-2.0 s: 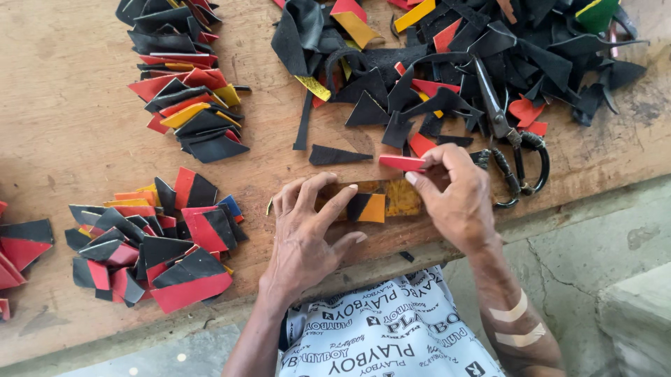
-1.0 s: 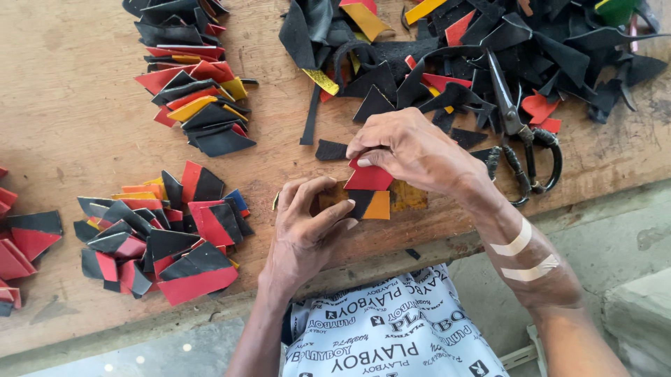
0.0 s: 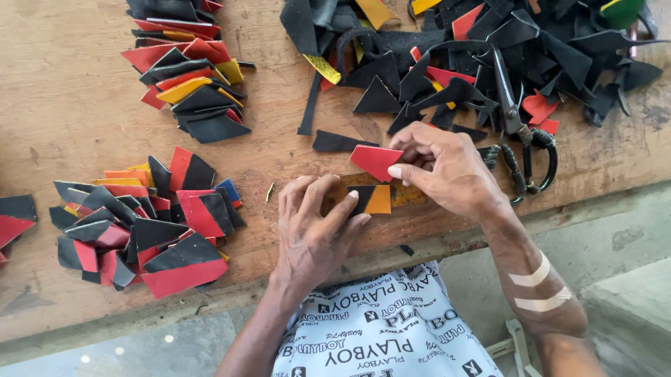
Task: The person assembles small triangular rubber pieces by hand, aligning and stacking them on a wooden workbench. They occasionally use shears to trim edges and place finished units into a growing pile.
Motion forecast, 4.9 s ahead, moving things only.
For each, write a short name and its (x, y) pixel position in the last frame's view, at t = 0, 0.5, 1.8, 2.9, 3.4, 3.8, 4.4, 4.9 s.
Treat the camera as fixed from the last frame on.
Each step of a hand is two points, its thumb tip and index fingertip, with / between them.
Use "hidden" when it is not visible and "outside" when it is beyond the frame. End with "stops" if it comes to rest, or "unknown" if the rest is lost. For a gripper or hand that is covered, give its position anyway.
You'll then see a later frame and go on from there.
red rubber piece: (375, 161) (369, 172) (370, 171) (368, 173) (345, 187) (293, 182) (208, 108) (215, 128)
black and yellow rubber piece: (370, 199) (370, 199) (370, 199) (365, 214) (310, 189) hidden hidden hidden
left hand: (365, 221)/(353, 198) (367, 221)/(354, 198) (347, 218)/(334, 199) (365, 220)/(355, 213) (306, 186)/(306, 159) (290, 193)/(283, 164) (184, 213)/(168, 203) (176, 212)/(107, 185)
right hand: (394, 170)/(393, 155) (387, 172)/(371, 150) (425, 161)/(419, 147) (376, 181)/(378, 154) (353, 178)/(339, 155) (299, 195)/(290, 161) (208, 117)/(201, 78) (230, 223)/(200, 204)

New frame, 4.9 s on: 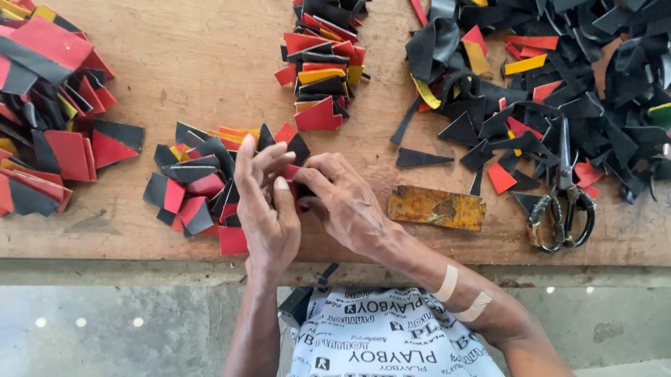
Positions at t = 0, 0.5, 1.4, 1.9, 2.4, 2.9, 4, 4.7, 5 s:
red and black rubber piece: (295, 180) (371, 209) (450, 224) (442, 216) (440, 231) stops
left hand: (278, 180)/(246, 136) (311, 180)/(294, 144) (406, 235)/(418, 175) (404, 234)/(415, 178) (402, 231)/(415, 180) (402, 232)/(417, 181) (402, 236)/(419, 186) stops
right hand: (310, 206)/(299, 180) (369, 200)/(361, 188) (461, 238)/(449, 202) (422, 250)/(454, 192) (439, 250)/(460, 198) (439, 247)/(463, 197) (516, 210)/(523, 183) (551, 192)/(560, 188) (570, 200)/(585, 193)

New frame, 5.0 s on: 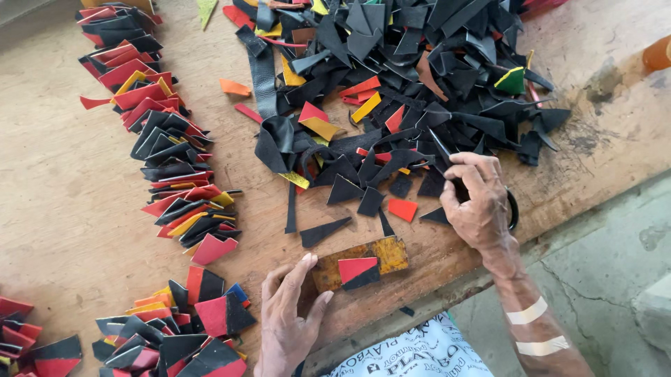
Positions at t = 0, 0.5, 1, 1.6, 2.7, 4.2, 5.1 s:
dark brown rubber scrap: hidden hidden hidden hidden hidden (369, 227) (423, 202)
heap of mostly black rubber scraps: (404, 89) (404, 89) (400, 82) (392, 103) (385, 109) (370, 146) (370, 146)
left hand: (328, 298)/(308, 255) (328, 296)/(311, 257) (329, 299)/(311, 259) (329, 302)/(314, 264) (328, 300)/(312, 262) (328, 302)/(309, 264) (327, 302)/(315, 271)
right hand: (449, 183)/(451, 174) (453, 158)/(514, 106) (385, 144)/(385, 104) (429, 161)/(458, 116) (431, 125)/(471, 86) (373, 223)/(361, 200) (406, 195)/(403, 174)

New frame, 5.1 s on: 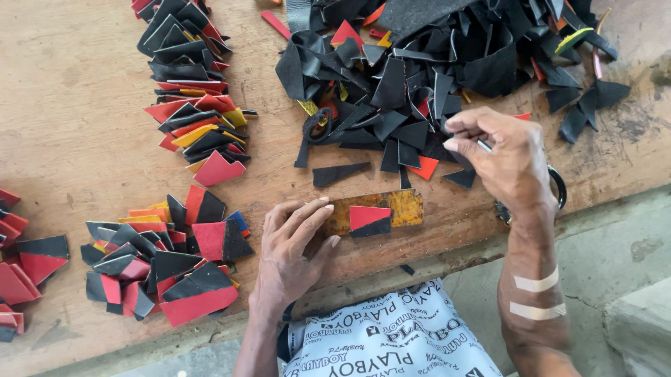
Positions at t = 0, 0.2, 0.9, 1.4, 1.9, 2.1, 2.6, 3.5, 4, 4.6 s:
dark brown rubber scrap: (461, 152) (465, 158) (448, 162) (437, 164) stops
tapered black rubber piece: hidden hidden hidden (462, 100) (370, 198) stops
left hand: (333, 240)/(328, 205) (332, 242)/(326, 208) (369, 261)/(364, 222) (367, 256)/(364, 222) (370, 253)/(367, 221) (366, 250)/(367, 221) (361, 254)/(366, 220) (365, 241)/(360, 215) (342, 230)/(336, 213) (360, 242)/(357, 219)
right hand: (443, 142)/(445, 117) (448, 169)/(462, 130) (455, 162)/(455, 143) (461, 95)/(474, 86) (386, 191)/(384, 184) (384, 191)/(382, 182) (382, 193)/(381, 183) (381, 186)/(373, 179) (380, 178)/(372, 172) (381, 203)/(383, 188)

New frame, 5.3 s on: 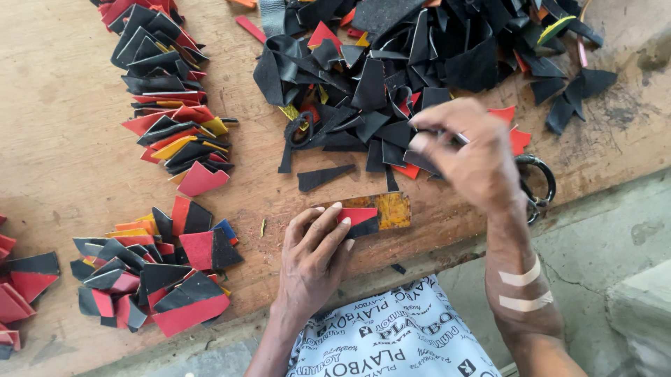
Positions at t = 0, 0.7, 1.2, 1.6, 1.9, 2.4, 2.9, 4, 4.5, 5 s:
four-sided black rubber piece: hidden hidden hidden hidden hidden hidden (450, 42) (408, 121) (350, 198) (351, 195)
heap of mostly black rubber scraps: (414, 63) (422, 56) (406, 54) (405, 78) stops
left hand: (348, 244)/(346, 222) (349, 245)/(347, 222) (348, 245)/(346, 223) (348, 245)/(345, 222) (348, 245)/(346, 222) (348, 247)/(346, 223) (348, 247)/(346, 224) (350, 247)/(333, 207) (349, 238)/(324, 205) (330, 199)/(329, 186)
right hand: (411, 142)/(411, 118) (331, 154)/(328, 102) (387, 173)/(376, 172) (434, 138)/(423, 134) (356, 173)/(348, 152) (429, 118)/(420, 97) (460, 29)/(459, 22) (410, 110)/(405, 106) (358, 197)/(358, 186) (362, 194)/(365, 188)

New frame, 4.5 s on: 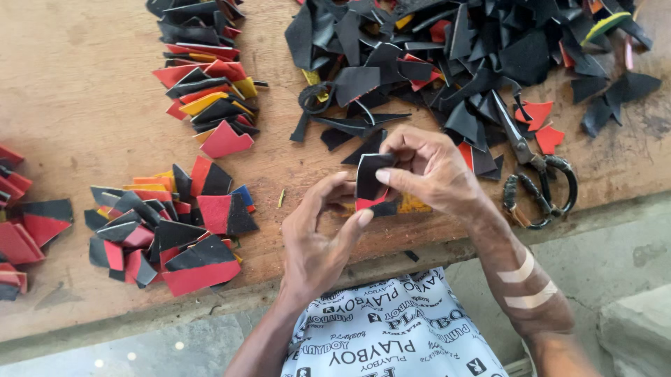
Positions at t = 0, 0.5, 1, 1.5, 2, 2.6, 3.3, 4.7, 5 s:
red and black rubber piece: (376, 204) (376, 204) (376, 204) (376, 204) (376, 204) (376, 204) (375, 207) (267, 166) (226, 141)
four-sided black rubber piece: (372, 175) (372, 173) (373, 179) (373, 178) (374, 180) (375, 183) (374, 182) (258, 152) (219, 125)
left hand: (367, 215)/(345, 179) (351, 175)/(352, 161) (353, 207)/(354, 189) (357, 235)/(370, 199) (358, 240)/(380, 199) (372, 235)/(379, 199) (374, 215)/(346, 179) (244, 186)/(201, 159) (228, 194)/(197, 170)
right hand: (380, 175)/(381, 164) (383, 174)/(386, 169) (393, 182)/(393, 160) (392, 181)/(394, 164) (391, 177)/(395, 167) (398, 169)/(393, 165) (381, 185)/(389, 167) (280, 152)/(278, 135) (239, 128)/(244, 116)

